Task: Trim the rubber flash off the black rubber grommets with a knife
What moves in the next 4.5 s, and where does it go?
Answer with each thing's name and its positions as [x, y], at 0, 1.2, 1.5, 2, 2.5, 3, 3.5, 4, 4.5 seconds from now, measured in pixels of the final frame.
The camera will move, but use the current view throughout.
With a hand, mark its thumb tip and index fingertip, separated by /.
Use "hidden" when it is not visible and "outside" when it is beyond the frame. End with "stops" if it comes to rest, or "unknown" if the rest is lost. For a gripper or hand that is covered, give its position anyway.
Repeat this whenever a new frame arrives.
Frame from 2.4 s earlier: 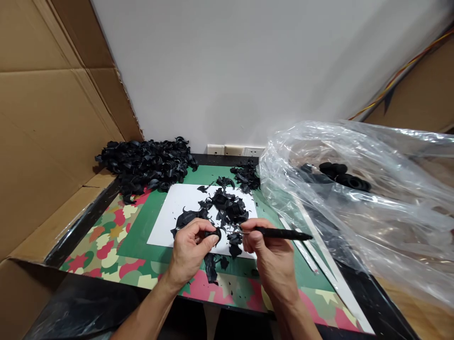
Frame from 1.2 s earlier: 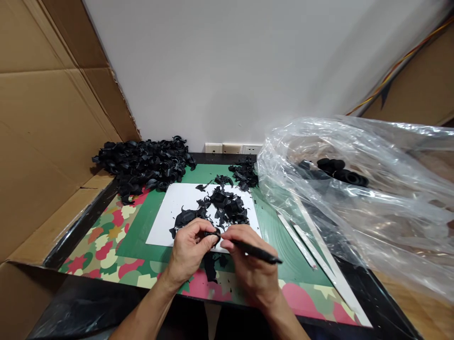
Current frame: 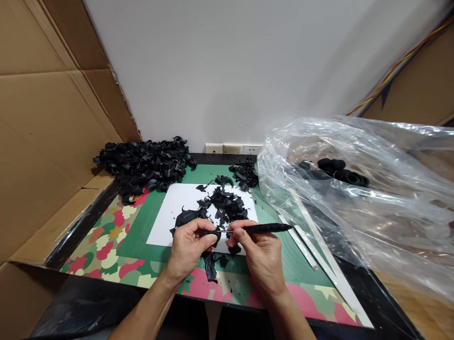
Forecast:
black-handled trimming knife: [261, 229] [257, 227] [256, 229] [281, 226] [237, 224] [234, 224] [234, 223] [234, 223] [269, 222]
right hand: [235, 226]/[232, 227] [233, 228]/[229, 230] [229, 230]/[227, 233] [251, 217]/[248, 218] [223, 227]/[223, 236] [220, 228]/[224, 241] [220, 227]/[223, 240] [222, 226]/[223, 237] [247, 222]/[240, 221]

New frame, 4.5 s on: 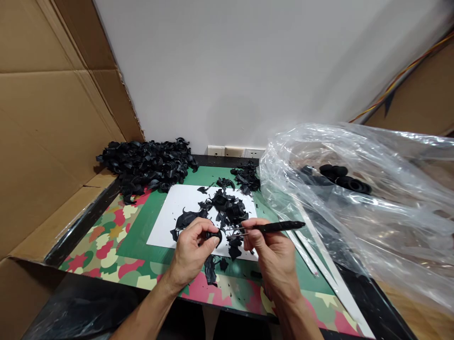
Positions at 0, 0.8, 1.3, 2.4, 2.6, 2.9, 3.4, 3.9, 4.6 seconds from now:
black-handled trimming knife: [272, 227] [257, 232] [252, 237] [235, 227] [237, 225] [237, 225] [235, 225] [229, 230] [231, 224]
right hand: [250, 226]/[242, 224] [231, 233]/[230, 233] [230, 233]/[227, 237] [220, 231]/[222, 240] [220, 230]/[224, 239] [221, 228]/[223, 238] [220, 230]/[223, 240] [220, 234]/[219, 242] [221, 238]/[224, 240]

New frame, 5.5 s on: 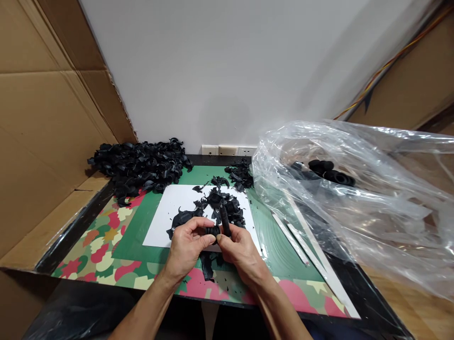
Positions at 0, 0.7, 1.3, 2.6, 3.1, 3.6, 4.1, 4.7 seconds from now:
black-handled trimming knife: [225, 222] [227, 221] [271, 226] [247, 220] [253, 225] [242, 243] [256, 222] [226, 220]
right hand: [215, 235]/[217, 237] [212, 232]/[217, 237] [246, 225]/[240, 227] [228, 223]/[229, 230] [226, 227]/[226, 228] [222, 235]/[217, 238] [240, 219]/[237, 224] [216, 227]/[218, 235]

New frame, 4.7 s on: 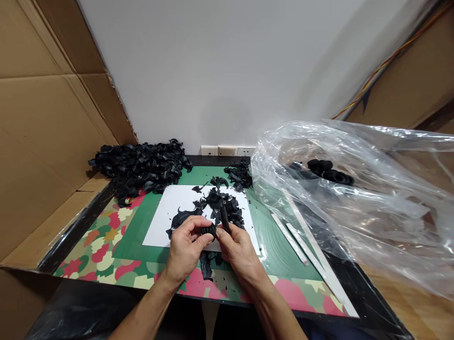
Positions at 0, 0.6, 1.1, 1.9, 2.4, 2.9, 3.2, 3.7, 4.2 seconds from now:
black-handled trimming knife: [225, 220] [228, 219] [228, 220] [224, 223] [228, 222] [229, 226] [229, 225] [237, 224] hidden
left hand: [210, 234]/[211, 224] [210, 233]/[209, 223] [211, 235]/[208, 222] [212, 239]/[206, 215] [209, 235]/[209, 221] [210, 241]/[207, 217] [206, 241]/[204, 216] [208, 235]/[210, 227] [210, 235]/[208, 239]
right hand: [214, 227]/[216, 235] [216, 224]/[221, 233] [216, 224]/[220, 232] [210, 228]/[218, 238] [213, 228]/[218, 234] [213, 231]/[217, 228] [211, 233]/[216, 230] [217, 230]/[222, 227] unknown

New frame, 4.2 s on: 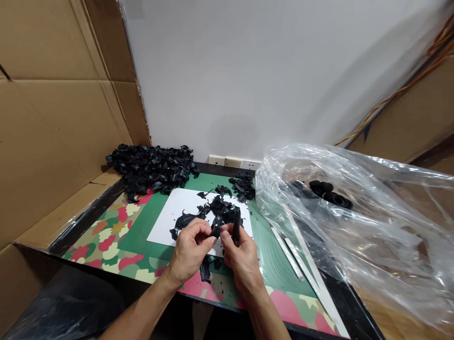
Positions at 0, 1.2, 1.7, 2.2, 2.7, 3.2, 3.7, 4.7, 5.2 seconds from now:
black-handled trimming knife: hidden [251, 228] [260, 230] [249, 218] [241, 210] [240, 208] [227, 215] [207, 210] [246, 203]
black ribbed rubber grommet: [216, 231] [223, 219] [232, 232] hidden hidden hidden hidden hidden hidden
black ribbed rubber grommet with flash: hidden hidden hidden hidden [233, 220] [219, 218] [211, 222] [200, 215] [205, 220]
left hand: [213, 236]/[211, 239] [226, 216]/[223, 222] [231, 227]/[231, 237] [190, 207]/[190, 205] [233, 265]/[235, 267] [212, 218]/[212, 209] [210, 219]/[203, 213] [207, 222]/[205, 234] [207, 214]/[202, 227]

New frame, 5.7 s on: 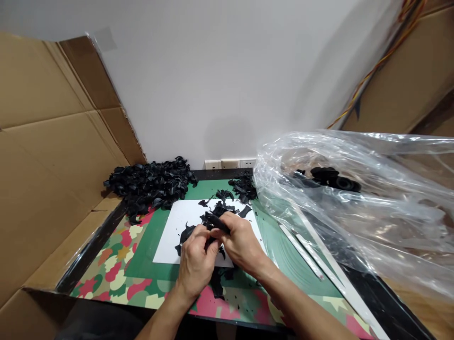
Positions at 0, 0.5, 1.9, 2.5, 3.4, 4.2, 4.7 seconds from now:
black-handled trimming knife: [219, 224] [236, 192] [235, 228] [223, 223] [249, 217] [262, 213] [239, 235]
black ribbed rubber grommet with flash: [211, 240] [239, 263] [213, 238] [214, 240] [209, 235] [210, 240] [212, 241]
left hand: [214, 238]/[217, 245] [225, 252]/[230, 260] [211, 231]/[211, 228] [219, 238]/[214, 237] [209, 232]/[205, 229] [209, 235]/[207, 230] [223, 247]/[211, 232]
right hand: [216, 228]/[219, 237] [227, 205]/[227, 209] [221, 232]/[222, 236] [220, 230]/[225, 236] [237, 216]/[233, 218] [249, 213]/[246, 216] [225, 237]/[228, 245]

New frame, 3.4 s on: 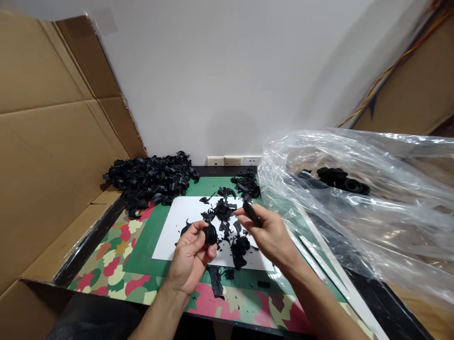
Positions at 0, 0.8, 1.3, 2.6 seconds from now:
black-handled trimming knife: [253, 216] [266, 213] [242, 235] [247, 227]
left hand: [210, 231]/[206, 227] [211, 234]/[208, 229] [225, 247]/[212, 231] [210, 238]/[205, 233]
right hand: [240, 215]/[235, 217] [252, 213]/[249, 215] [227, 236]/[229, 245] [232, 227]/[228, 233]

